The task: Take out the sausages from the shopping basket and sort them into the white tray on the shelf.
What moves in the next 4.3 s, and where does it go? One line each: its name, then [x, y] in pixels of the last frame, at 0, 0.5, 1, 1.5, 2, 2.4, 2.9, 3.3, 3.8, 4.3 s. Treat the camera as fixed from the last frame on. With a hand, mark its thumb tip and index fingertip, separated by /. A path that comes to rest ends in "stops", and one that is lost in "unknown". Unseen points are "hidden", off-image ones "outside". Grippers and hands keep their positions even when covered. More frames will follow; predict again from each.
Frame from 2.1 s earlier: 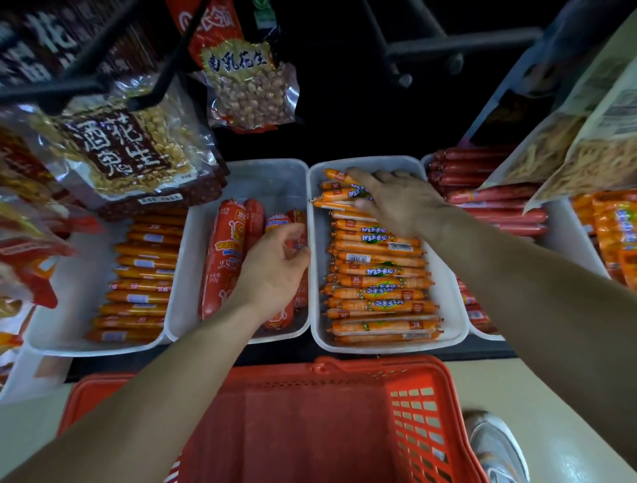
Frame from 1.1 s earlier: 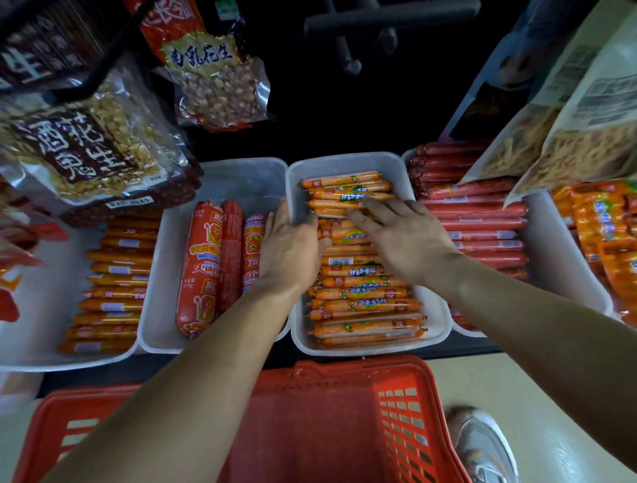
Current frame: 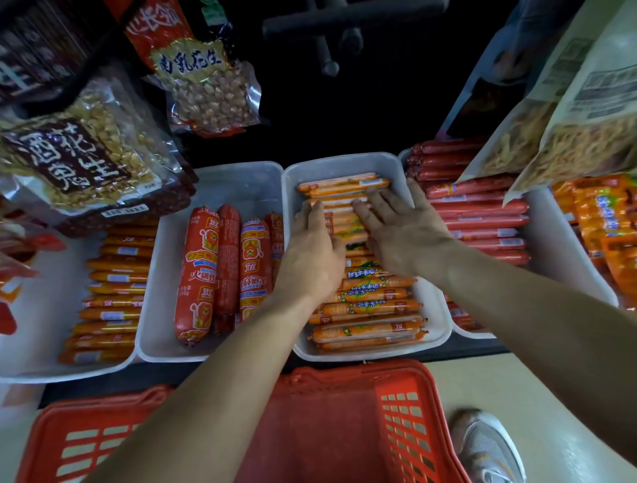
thin orange sausage: [367, 330] [367, 330] [367, 330] [367, 330] [365, 329] [362, 289] hidden hidden hidden hidden
left hand: [335, 231]/[322, 196] [347, 195]/[309, 177] [337, 196]/[324, 195] [342, 222]/[322, 219] [289, 293]/[296, 266] [276, 283]/[283, 264] [279, 280]/[283, 261] [281, 278]/[281, 258] [320, 276]/[313, 245] [353, 286]/[338, 267]
right hand: [361, 233]/[353, 192] [369, 235]/[374, 197] [367, 237]/[368, 197] [371, 235]/[365, 200] [351, 345]/[345, 320] [364, 296]/[349, 281] [362, 346]/[357, 315] [356, 339]/[361, 303] [363, 271]/[366, 252] [377, 278]/[369, 235]

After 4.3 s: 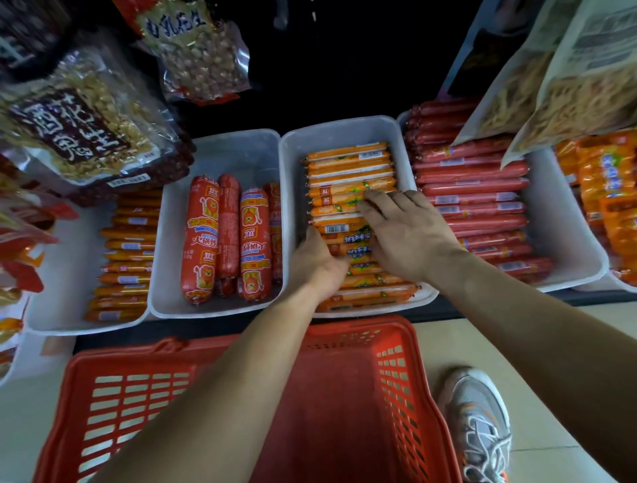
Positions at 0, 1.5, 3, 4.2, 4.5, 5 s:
left hand: [348, 251]/[334, 233] [216, 280]/[229, 270] [350, 181]/[325, 192] [349, 217]/[342, 174] [304, 237]/[295, 189] [189, 281]/[174, 236]
right hand: [371, 243]/[364, 201] [312, 289]/[302, 297] [369, 227]/[363, 179] [367, 207]/[361, 170] [341, 213]/[342, 175] [243, 269]/[239, 219]

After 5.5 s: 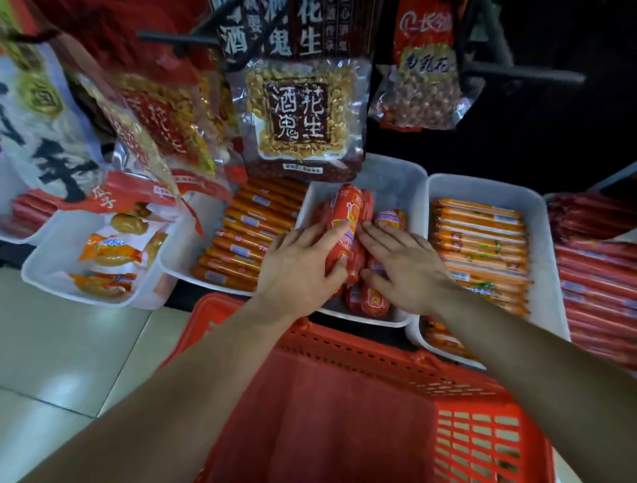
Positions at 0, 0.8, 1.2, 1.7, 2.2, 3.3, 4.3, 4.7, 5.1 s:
thick red sausage: [341, 229] [312, 235] [312, 234] [315, 241] stops
thick red sausage: [360, 234] [355, 237] [372, 240] [373, 240] [374, 243] [375, 246] [370, 270] stops
thick red sausage: [382, 264] [382, 263] [394, 276] [395, 272] [395, 271] [398, 273] stops
thick red sausage: hidden [328, 250] [332, 250] [342, 250] [339, 256] [343, 260] stops
left hand: [341, 260]/[344, 219] [306, 243]/[316, 216] [314, 246]/[315, 214] [305, 247]/[304, 221] [299, 244]/[298, 206] [307, 240]/[302, 213] [344, 264]/[337, 223] stops
right hand: [363, 269]/[359, 226] [338, 275]/[332, 226] [367, 255]/[372, 235] [350, 249]/[357, 223] [326, 224]/[335, 195] [339, 208]/[360, 185] [343, 216]/[363, 221] [346, 215]/[361, 210] [336, 212]/[353, 208]

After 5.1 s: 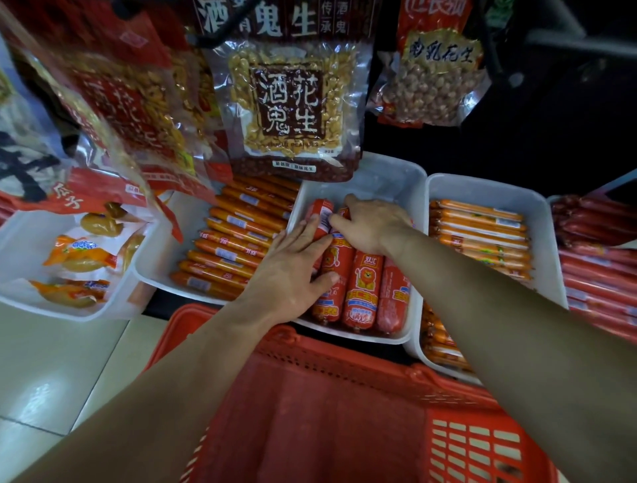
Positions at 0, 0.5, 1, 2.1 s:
left hand: [338, 270]/[331, 226] [338, 271]/[331, 227] [364, 311]/[361, 259] [427, 360]/[430, 269]
right hand: [330, 214]/[348, 210] [351, 228]/[367, 216] [428, 330]/[438, 275] [498, 389]/[481, 344]

